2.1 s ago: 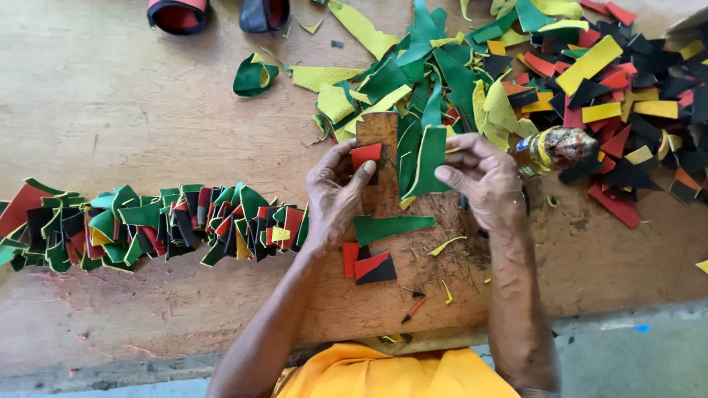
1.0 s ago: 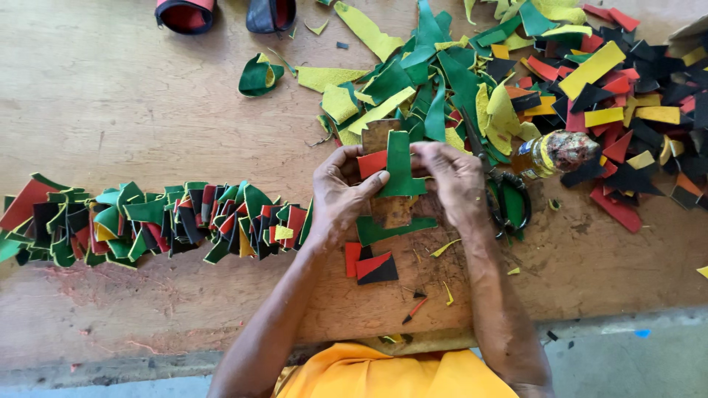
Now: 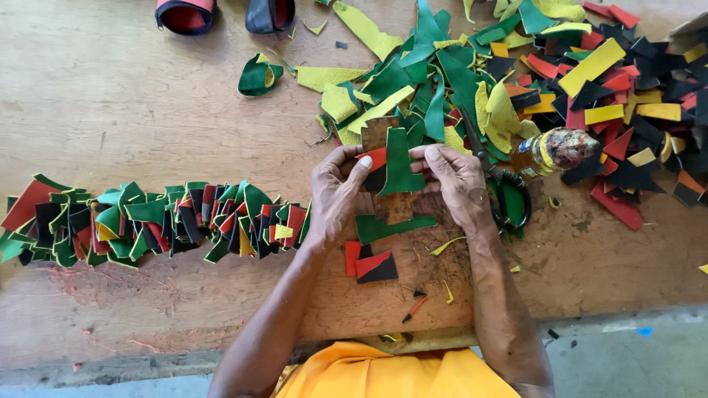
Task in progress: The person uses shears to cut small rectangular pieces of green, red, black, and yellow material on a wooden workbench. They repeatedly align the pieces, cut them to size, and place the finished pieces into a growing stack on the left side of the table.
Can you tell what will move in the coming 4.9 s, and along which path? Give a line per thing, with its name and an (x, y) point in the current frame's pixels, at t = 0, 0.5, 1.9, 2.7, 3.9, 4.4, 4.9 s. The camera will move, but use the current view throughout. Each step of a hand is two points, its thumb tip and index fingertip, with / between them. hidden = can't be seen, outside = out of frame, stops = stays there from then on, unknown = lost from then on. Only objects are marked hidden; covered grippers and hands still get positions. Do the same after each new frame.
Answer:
brown rectangular template: (385, 168) (386, 168) (383, 198) hidden hidden hidden (384, 185)
black-handled shears: (494, 180) (494, 180) (443, 222) (420, 223) (415, 225) (426, 213) (480, 180)
green L-shaped piece: (398, 164) (400, 163) (388, 148) (402, 163) (401, 168) (413, 178) (401, 173)
small red and black piece: (373, 169) (377, 169) hidden (369, 172) (370, 176) (373, 180) (376, 184)
left hand: (367, 160)/(367, 150) (372, 157)/(372, 147) (394, 165)/(387, 143) (402, 170)/(398, 136) (400, 175)/(400, 139) (412, 184)/(413, 148) (402, 188)/(406, 150)
right hand: (431, 149)/(412, 153) (410, 173)/(410, 154) (409, 247)/(422, 244) (395, 251)/(400, 240) (395, 238)/(398, 245) (400, 228)/(402, 229) (467, 199)/(492, 204)

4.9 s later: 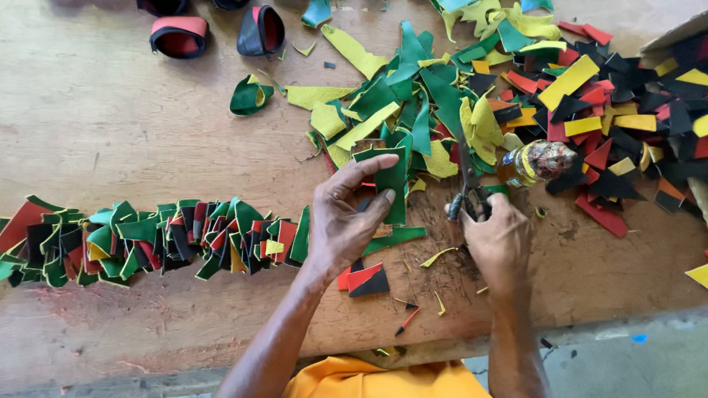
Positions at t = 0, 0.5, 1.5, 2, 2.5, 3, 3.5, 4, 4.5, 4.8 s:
brown rectangular template: (374, 193) (372, 186) (370, 178) (370, 178) (370, 178) (370, 178) (370, 178) (415, 161) (408, 162) (360, 180)
green L-shaped piece: (389, 182) (425, 211) (363, 220) (314, 232) (286, 218) (280, 220) (294, 229) stops
small red and black piece: (366, 193) (370, 186) (323, 217) (302, 233) hidden hidden hidden hidden hidden hidden
red and black diagonal patch: (367, 280) (367, 280) (367, 280) (367, 280) (367, 280) (367, 280) (367, 280) (367, 280) (367, 280) (382, 274)
long tapered green strip: (394, 237) (394, 237) (394, 237) (394, 237) (394, 237) (371, 238) (352, 239) (367, 229) stops
left hand: (391, 196)/(393, 160) (382, 210)/(367, 197) (316, 222)/(312, 207) (304, 234)/(290, 241) (307, 257)/(307, 245) (293, 263)/(300, 247) (360, 278)/(348, 233) (372, 255)/(363, 226) (384, 222)/(361, 185) (362, 196)/(359, 175)
right hand: (456, 206)/(481, 211) (432, 215)/(437, 179) (376, 215)/(368, 203) (323, 225)/(313, 210) (310, 234)/(292, 207) (325, 222)/(312, 200) (383, 242)/(375, 214) (402, 195)/(439, 163) (421, 179)/(425, 175) (390, 277)/(387, 249)

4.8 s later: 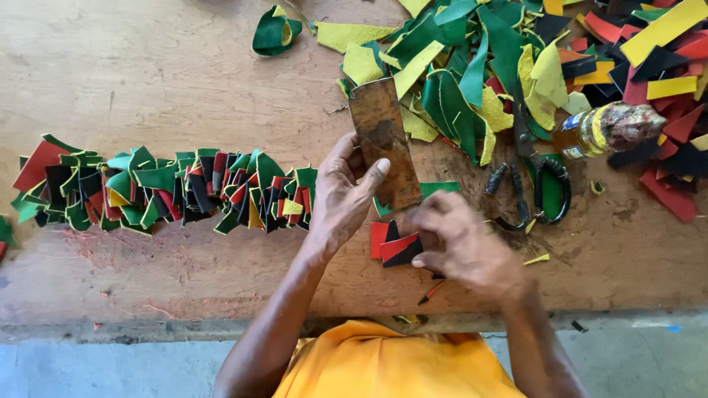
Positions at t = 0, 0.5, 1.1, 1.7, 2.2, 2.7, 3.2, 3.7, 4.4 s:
brown rectangular template: (384, 144) (400, 142) (396, 136) (400, 131) (409, 128) (423, 148) (419, 149) stops
red and black diagonal patch: (402, 250) (425, 157) (420, 145) (420, 130) (414, 140) (416, 146) (411, 147) stops
left hand: (386, 163)/(383, 138) (391, 154)/(394, 131) (402, 144)/(397, 120) (373, 130)/(389, 117) (401, 152)/(398, 121) (401, 153)/(405, 122) (403, 153)/(400, 129) (381, 139)/(397, 130) (404, 154)/(401, 139)
right hand: (411, 254)/(410, 224) (438, 157)/(436, 143) (467, 114)/(433, 122) (433, 146)/(441, 121) (433, 134)/(437, 135) (424, 144)/(434, 133) (430, 136)/(433, 131) (426, 145)/(433, 131) (526, 193)/(542, 178)

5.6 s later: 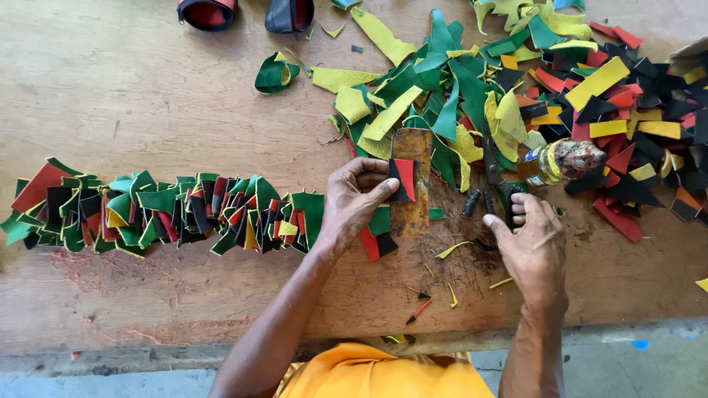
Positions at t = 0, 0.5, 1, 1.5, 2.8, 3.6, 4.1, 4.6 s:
brown rectangular template: (410, 181) (410, 181) (417, 186) (438, 178) (430, 188) (416, 198) (418, 194) (410, 186)
red and black diagonal patch: (402, 180) (400, 180) (408, 188) (405, 179) (407, 203) (405, 200) (406, 195) (401, 187)
left hand: (395, 182)/(391, 169) (395, 182)/(390, 170) (405, 193)/(394, 166) (395, 181)/(393, 170) (404, 199)/(405, 168) (407, 194)/(386, 168) (404, 193)/(388, 167) (398, 187)/(382, 169)
right hand: (489, 218)/(514, 197) (485, 218)/(512, 199) (429, 211)/(435, 184) (427, 209)/(443, 178) (436, 194)/(433, 187) (419, 213)/(418, 197) (419, 209)/(419, 194) (494, 209)/(502, 194)

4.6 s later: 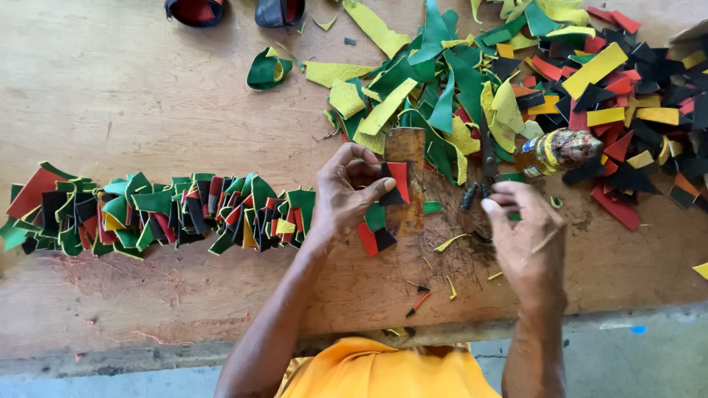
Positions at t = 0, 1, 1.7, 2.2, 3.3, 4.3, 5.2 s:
black-handled shears: (490, 172) (479, 232) (423, 237) (417, 235) (420, 234) (505, 194) (506, 196)
red and black diagonal patch: (395, 182) (401, 174) (410, 174) (399, 168) (405, 174) (394, 183) (386, 170)
left hand: (392, 183)/(375, 165) (399, 184)/(402, 172) (413, 189)/(411, 155) (405, 180)/(403, 146) (411, 184)/(412, 151) (393, 193)/(394, 183) (380, 180)/(377, 160)
right hand: (489, 202)/(497, 186) (450, 264)/(452, 255) (400, 266)/(401, 237) (397, 267)/(404, 258) (396, 253)/(400, 254) (501, 219)/(522, 207) (401, 169)/(404, 158)

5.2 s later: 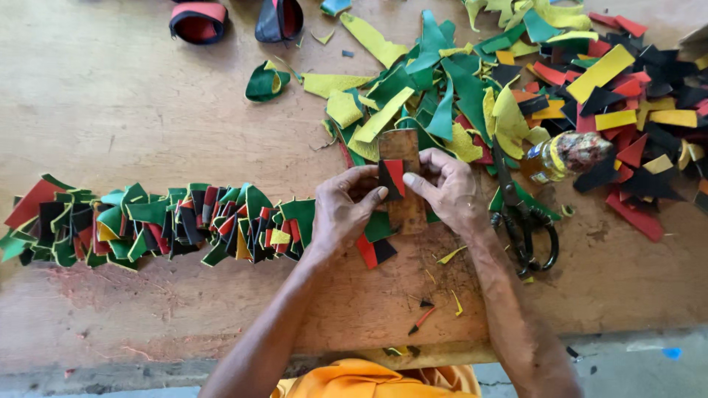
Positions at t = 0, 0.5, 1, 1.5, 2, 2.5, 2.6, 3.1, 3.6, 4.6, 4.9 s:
brown rectangular template: (403, 181) (404, 179) (404, 180) (404, 183) (402, 186) (357, 142) (358, 151) (309, 134) (331, 150) (307, 141) (270, 127)
red and black diagonal patch: (392, 179) (393, 183) (393, 185) (394, 189) (393, 194) (349, 155) (351, 161) (303, 150) (324, 162) (303, 152) (267, 144)
curved green scrap with yellow edge: (439, 158) (439, 158) (439, 158) (439, 158) (439, 158) (439, 158) (439, 158) (439, 158) (384, 157) (420, 186) (403, 185)
left hand: (385, 189)/(382, 169) (384, 194)/(384, 175) (383, 189)/(385, 178) (383, 192)/(382, 181) (396, 194)/(392, 179) (353, 150)/(347, 137) (355, 155)/(349, 144) (308, 147)/(301, 130) (326, 159)/(320, 140) (305, 146)/(297, 132) (268, 135)/(254, 126)
right hand: (406, 178)/(410, 167) (406, 178)/(411, 161) (403, 181)/(416, 166) (404, 183)/(412, 167) (401, 187)/(407, 171) (518, 127)/(516, 123) (513, 127)/(511, 125) (425, 184)/(436, 149) (398, 168)/(398, 151) (441, 165)/(446, 153) (414, 185)/(415, 170)

